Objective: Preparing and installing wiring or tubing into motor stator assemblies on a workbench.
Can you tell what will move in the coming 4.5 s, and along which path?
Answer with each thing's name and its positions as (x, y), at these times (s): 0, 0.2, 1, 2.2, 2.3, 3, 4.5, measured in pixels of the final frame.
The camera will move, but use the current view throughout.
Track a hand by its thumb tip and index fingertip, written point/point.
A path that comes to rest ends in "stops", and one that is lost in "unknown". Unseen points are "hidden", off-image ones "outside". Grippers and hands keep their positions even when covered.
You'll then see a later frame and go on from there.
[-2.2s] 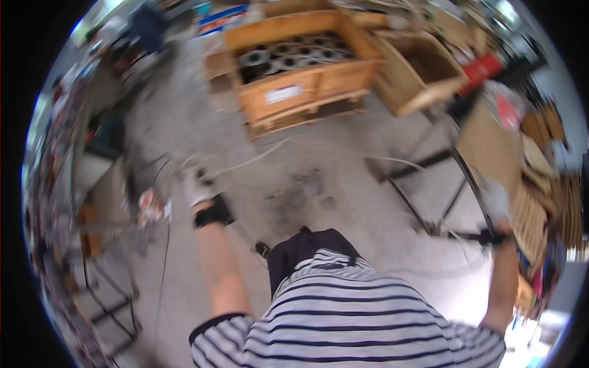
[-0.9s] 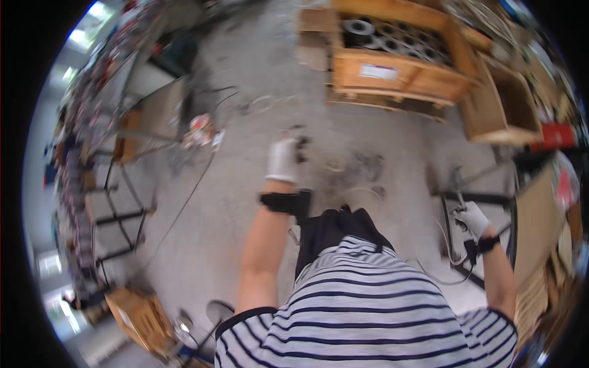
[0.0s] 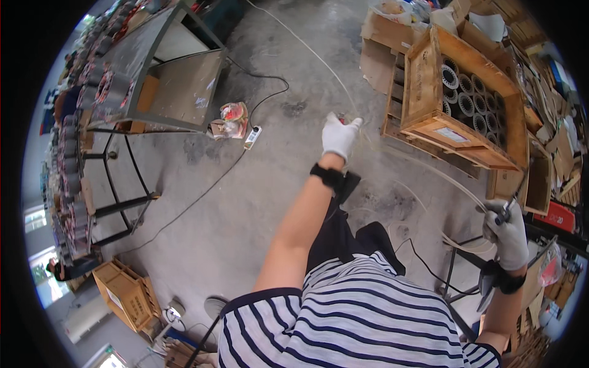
metal gas torch: (506, 210) (545, 215) (481, 148) (404, 23) (404, 12) outside hidden
red lighter: (341, 120) (338, 115) (270, 53) (219, 60) (214, 62) (220, 40) hidden
long translucent hose: (377, 145) (367, 122) (313, 65) (243, 50) (238, 51) (240, 30) (234, 29)
left hand: (353, 119)/(345, 120) (350, 120)/(349, 120) (283, 51)/(287, 52) (230, 57)/(231, 57) (225, 58)/(227, 58) (232, 29)/(231, 26) (210, 56)/(212, 57)
right hand: (489, 213)/(484, 210) (525, 208)/(522, 203) (478, 148)/(474, 142) (397, 27)/(396, 22) (397, 15)/(396, 10) (254, 11)/(256, 17) unknown

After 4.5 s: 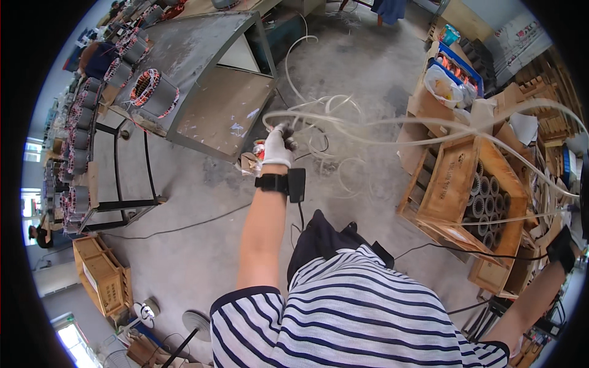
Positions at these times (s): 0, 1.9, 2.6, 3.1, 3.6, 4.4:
metal gas torch: hidden (483, 7) (217, 268) (199, 287) (205, 296) hidden
long translucent hose: (336, 124) (227, 319) (171, 347) (162, 293) (188, 349) (257, 246)
left hand: (284, 122)/(287, 123) (210, 309)/(211, 307) unknown
right hand: (582, 181)/(579, 179) (477, 5)/outside (218, 280)/(225, 277) (195, 295)/(195, 291) (208, 304)/(205, 295) unknown

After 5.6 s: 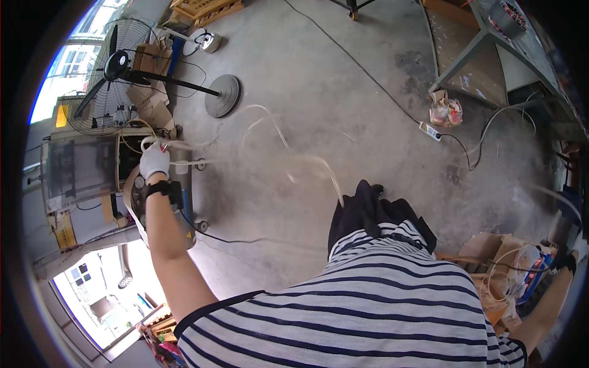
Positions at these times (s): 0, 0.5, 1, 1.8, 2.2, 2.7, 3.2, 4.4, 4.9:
metal gas torch: hidden (581, 174) (530, 154) (445, 139) (471, 159) (549, 182) (526, 168) hidden (583, 222)
red lighter: (165, 147) (472, 145) (297, 109) (423, 204) (417, 145) (358, 98) (359, 127) hidden hidden
long translucent hose: (299, 161) (509, 173) (366, 127) (409, 136) (416, 129) (453, 152) (444, 144) outside (487, 133)
left hand: (163, 147)/(161, 149) (466, 169)/(479, 140) (300, 116)/(299, 113) (418, 192)/(435, 178) (427, 153)/(428, 146) (373, 103)/(372, 115) (366, 130)/(366, 134) (179, 31)/(172, 31) (215, 51)/(215, 54)

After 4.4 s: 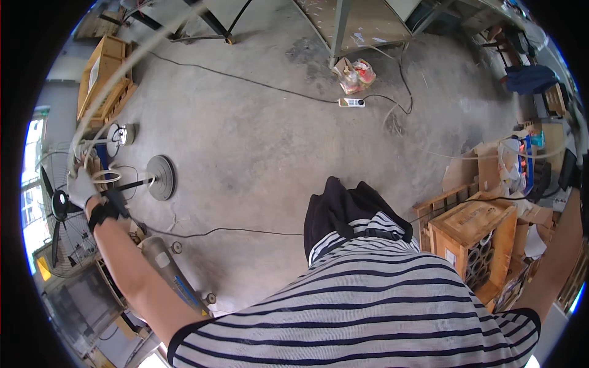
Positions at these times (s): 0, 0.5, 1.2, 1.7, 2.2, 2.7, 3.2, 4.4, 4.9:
metal gas torch: hidden (541, 92) (571, 114) (568, 103) (539, 48) (521, 25) outside (502, 6) (507, 22)
red lighter: hidden hidden (517, 134) (504, 85) (531, 56) (521, 36) (500, 8) (512, 25) (520, 28)
long translucent hose: (138, 55) (358, 97) (516, 106) (527, 78) (374, 103) stops
left hand: (83, 166)/(79, 168) (112, 177)/(114, 178) (519, 142)/(518, 136) (508, 91)/(505, 88) (535, 60)/(533, 60) (524, 38)/(522, 38) (503, 9)/(500, 8) (514, 24)/(507, 21) (523, 30)/(517, 26)

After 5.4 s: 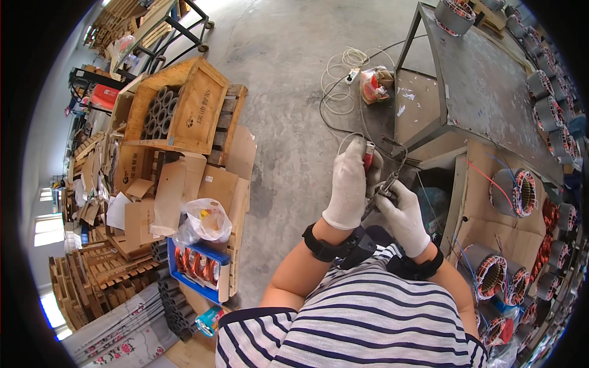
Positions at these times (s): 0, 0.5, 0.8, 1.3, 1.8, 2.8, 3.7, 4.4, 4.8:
metal gas torch: (389, 181) (388, 182) (398, 179) (404, 179) (408, 179) (428, 185) (455, 211) (435, 206) (419, 201)
red lighter: (368, 157) (369, 155) (365, 157) (368, 158) (375, 157) (316, 167) (480, 204) (464, 197) (455, 186)
left hand: (356, 139)/(376, 166) (354, 135)/(375, 166) (350, 136)/(373, 163) (353, 138)/(372, 163) (355, 134)/(377, 163) (302, 168)/(297, 164) (444, 172)/(434, 203) (428, 159)/(428, 193) (417, 152)/(418, 187)
right hand: (377, 197)/(377, 197) (376, 198)/(377, 197) (386, 191)/(385, 190) (393, 189)/(390, 188) (395, 191)/(392, 190) (419, 189)/(414, 188) (445, 214)/(441, 210) (425, 214)/(421, 209) (406, 216)/(406, 214)

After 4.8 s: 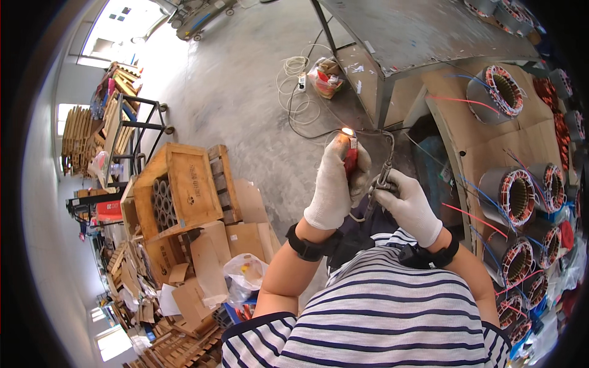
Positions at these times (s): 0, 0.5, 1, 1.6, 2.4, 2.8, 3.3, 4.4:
metal gas torch: (384, 172) (352, 180) (363, 157) (370, 153) (376, 151) (441, 142) (457, 152) (430, 155)
red lighter: (351, 156) (293, 181) (312, 201) (323, 204) (327, 197) (375, 117) (404, 41) (404, 41)
left hand: (338, 134)/(362, 164) (294, 157)/(324, 177) (345, 200)/(346, 193) (357, 209)/(356, 198) (359, 206)/(359, 197) (376, 124)/(377, 134) (396, 107)/(400, 114) (396, 195)/(395, 200)
right hand: (377, 194)/(379, 191) (348, 199)/(352, 197) (359, 170)/(356, 172) (374, 165)/(363, 166) (369, 173)/(362, 169) (430, 155)/(425, 149) (445, 161)/(440, 159) (431, 170)/(414, 174)

